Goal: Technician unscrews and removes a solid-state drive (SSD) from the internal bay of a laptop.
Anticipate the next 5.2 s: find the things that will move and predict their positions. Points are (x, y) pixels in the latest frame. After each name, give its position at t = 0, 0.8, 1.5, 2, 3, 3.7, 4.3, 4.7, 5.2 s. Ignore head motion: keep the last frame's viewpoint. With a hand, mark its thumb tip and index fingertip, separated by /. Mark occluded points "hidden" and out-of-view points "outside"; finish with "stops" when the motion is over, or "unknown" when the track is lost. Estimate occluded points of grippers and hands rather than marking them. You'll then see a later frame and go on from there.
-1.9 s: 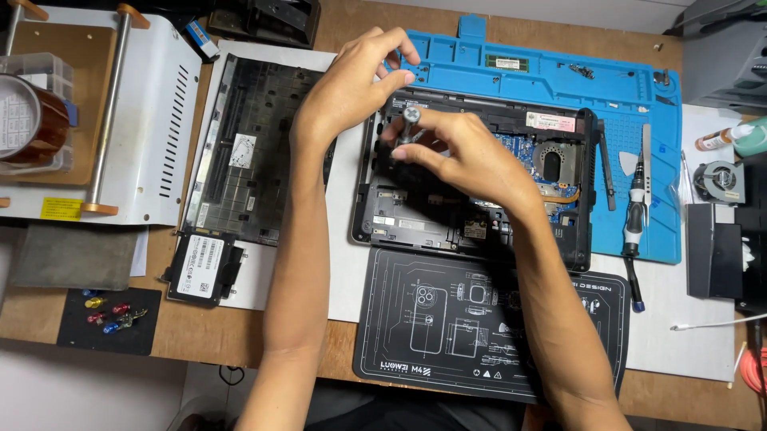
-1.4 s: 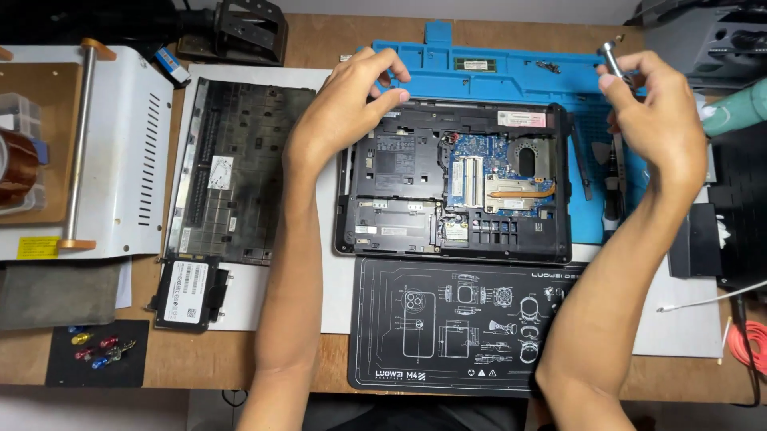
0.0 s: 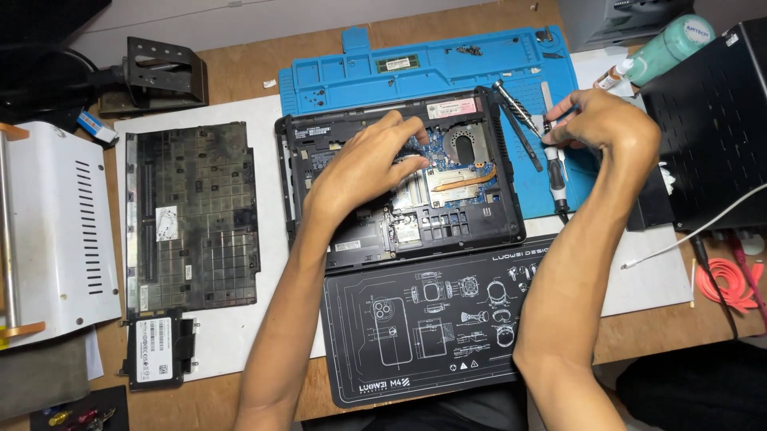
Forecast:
thick black and light grey screwdriver: (555, 165) (556, 163) (564, 156) (563, 157) (363, 70) (548, 32) (538, 37) (536, 37) (525, 36)
left hand: (428, 164)/(423, 147) (425, 160)/(421, 144) (426, 158)/(422, 146) (426, 157)/(420, 145) (398, 94)/(390, 92) (414, 117)/(408, 107) (394, 106)/(392, 102) stops
right hand: (548, 138)/(549, 121) (536, 125)/(542, 113) (541, 120)/(548, 120) (541, 123)/(547, 128) (421, 73)/(407, 70) (556, 15)/(569, 6) (541, 24)/(549, 15) (539, 26)/(548, 11) (525, 31)/(530, 16)

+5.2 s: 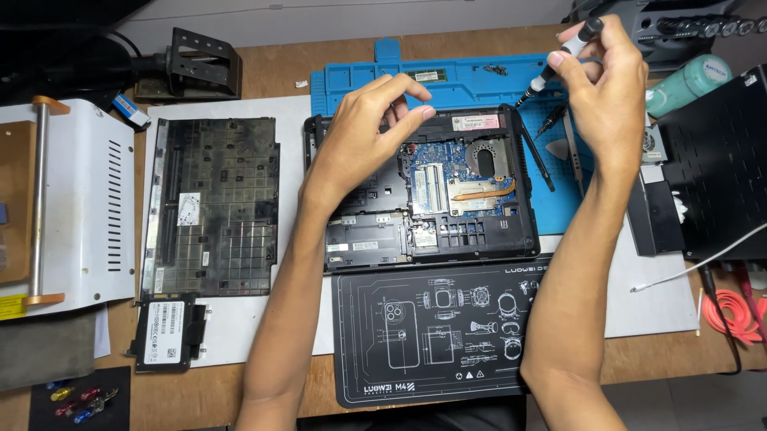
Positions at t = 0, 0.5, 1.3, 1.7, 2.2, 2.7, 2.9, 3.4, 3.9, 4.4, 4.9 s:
thick black and light grey screwdriver: (563, 57) (560, 59) (558, 60) (549, 61) (546, 57) (558, 59) (557, 67) stops
left hand: (431, 112)/(428, 107) (434, 114)/(430, 108) (434, 112)/(431, 107) (434, 112)/(431, 107) (435, 115)/(431, 108) (434, 116)/(433, 109) (434, 117)/(433, 110) (433, 114)/(429, 109) (431, 113)/(428, 108) (422, 107)/(421, 104) (387, 92)/(389, 88)
right hand: (558, 54)/(564, 41) (533, 51)/(578, 50) (531, 55)/(580, 55) (537, 62)/(541, 43) (538, 55)/(562, 31) (550, 48)/(562, 40) (536, 58)/(551, 55) (541, 57)/(557, 51) (541, 52)/(568, 29) (548, 56)/(561, 38) (540, 54)/(562, 45)

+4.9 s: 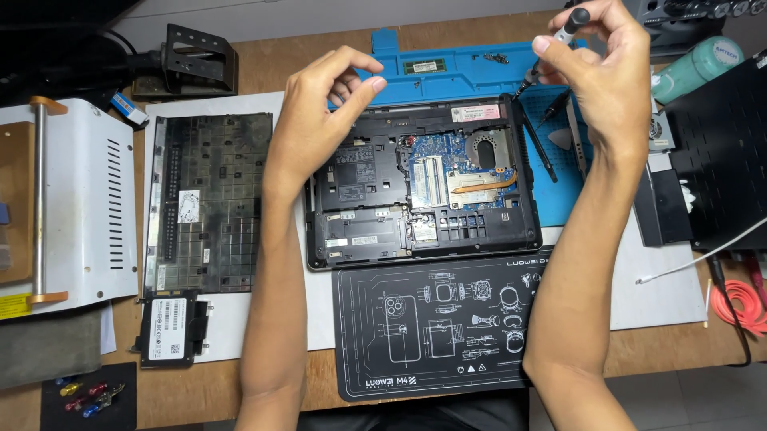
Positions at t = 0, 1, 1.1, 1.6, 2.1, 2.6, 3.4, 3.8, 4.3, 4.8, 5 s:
thick black and light grey screwdriver: (552, 49) (552, 47) (552, 47) (569, 40) (476, 50) (550, 51) (538, 71) (507, 84) (508, 83) (502, 86) (500, 91)
left hand: (379, 82)/(382, 79) (377, 81)/(378, 77) (379, 82)/(382, 78) (416, 103)/(411, 101) (417, 118)/(413, 127) (367, 100)/(357, 104) (399, 103)/(405, 102) (485, 107)/(494, 96) (501, 111)/(500, 103) (468, 98)/(482, 84) (432, 82)/(448, 65)
right hand: (538, 39)/(562, 28) (555, 32)/(561, 18) (547, 32)/(558, 18) (587, 9)/outside (490, 24)/(486, 9) (555, 29)/(558, 15) (537, 55)/(538, 42) (507, 75)/(503, 59) (505, 81)/(498, 67) (492, 83)/(511, 70) (495, 87)/(498, 75)

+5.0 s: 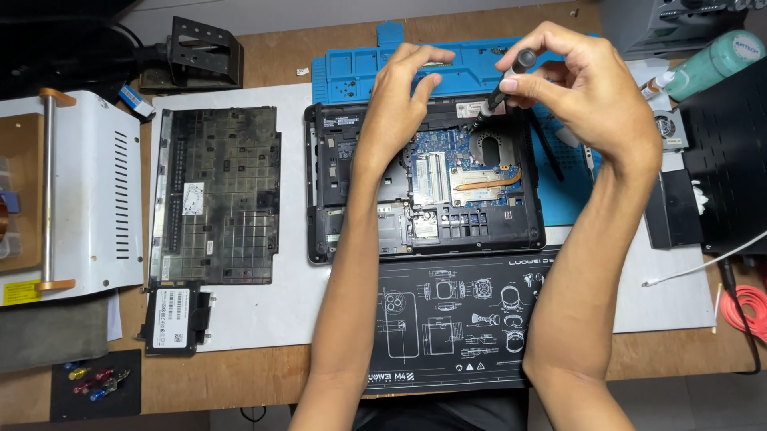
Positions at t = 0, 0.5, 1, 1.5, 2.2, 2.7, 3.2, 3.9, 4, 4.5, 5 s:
left hand: (437, 76)/(453, 58) (468, 99)/(488, 70) (501, 106)/(502, 93) (501, 106)/(497, 114) (497, 102)/(510, 100) (496, 102)/(502, 105) (500, 108)/(489, 104) (504, 108)/(506, 99) (508, 112)/(503, 103) (504, 111)/(496, 104) (500, 113)/(482, 105)
right hand: (499, 82)/(502, 70) (506, 92)/(490, 80) (497, 92)/(502, 77) (490, 98)/(519, 72) (496, 87)/(520, 68) (496, 88)/(517, 70) (500, 88)/(500, 70) (494, 94)/(496, 72) (494, 88)/(498, 81) (492, 86)/(494, 75) (491, 83)/(493, 72)

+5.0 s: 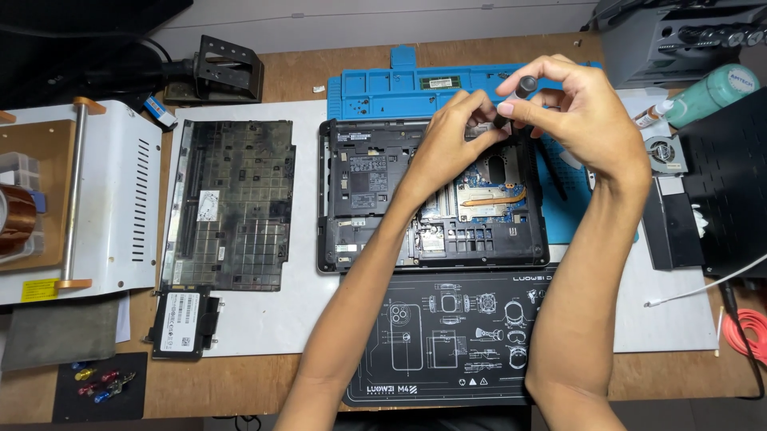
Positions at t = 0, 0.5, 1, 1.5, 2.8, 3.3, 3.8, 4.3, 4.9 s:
left hand: (507, 133)/(490, 126) (505, 132)/(496, 127) (495, 130)/(499, 121) (497, 132)/(494, 125) (504, 132)/(490, 128) (506, 131)/(496, 124) (499, 131)/(498, 121) (504, 143)/(489, 122) (470, 143)/(481, 126)
right hand: (500, 105)/(502, 95) (498, 105)/(502, 92) (503, 106)/(500, 81) (507, 105)/(508, 87) (501, 106)/(513, 94) (501, 104)/(499, 88) (494, 104)/(492, 86) (498, 104)/(499, 90) (508, 90)/(505, 77)

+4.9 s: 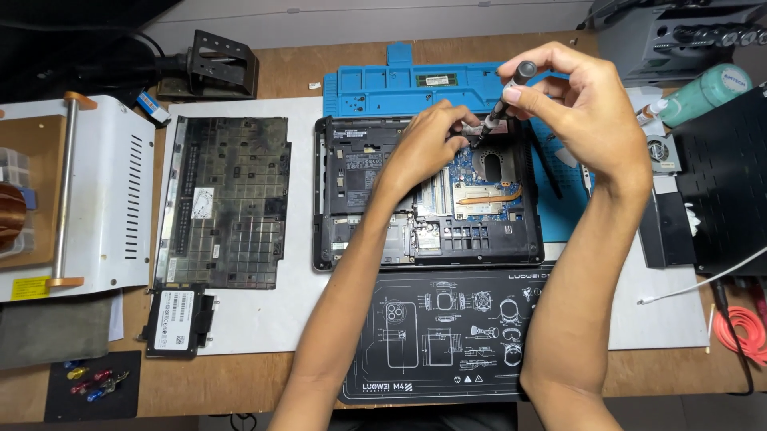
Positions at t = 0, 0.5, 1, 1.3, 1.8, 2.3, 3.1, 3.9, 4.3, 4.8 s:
thick black and light grey screwdriver: (503, 102) (506, 78) (485, 60) (499, 58) (508, 64) (482, 70) (318, 72) (297, 71) (314, 73) (307, 71)
left hand: (467, 142)/(478, 125) (462, 125)/(463, 129) (388, 89)/(404, 82) (368, 134)/(383, 96) (368, 115)/(382, 87) (359, 84)/(374, 56) (331, 96)/(334, 80) (311, 95)/(316, 82) (326, 97)/(323, 86) (323, 95)/(318, 83)
right hand: (505, 90)/(502, 76) (511, 66)/(515, 49) (493, 47)/(500, 33) (505, 44)/(510, 29) (511, 51)/(518, 37) (482, 60)/(487, 46) (365, 108)/(362, 65) (415, 81)/(412, 61) (407, 87)/(403, 69) (401, 90)/(398, 74)

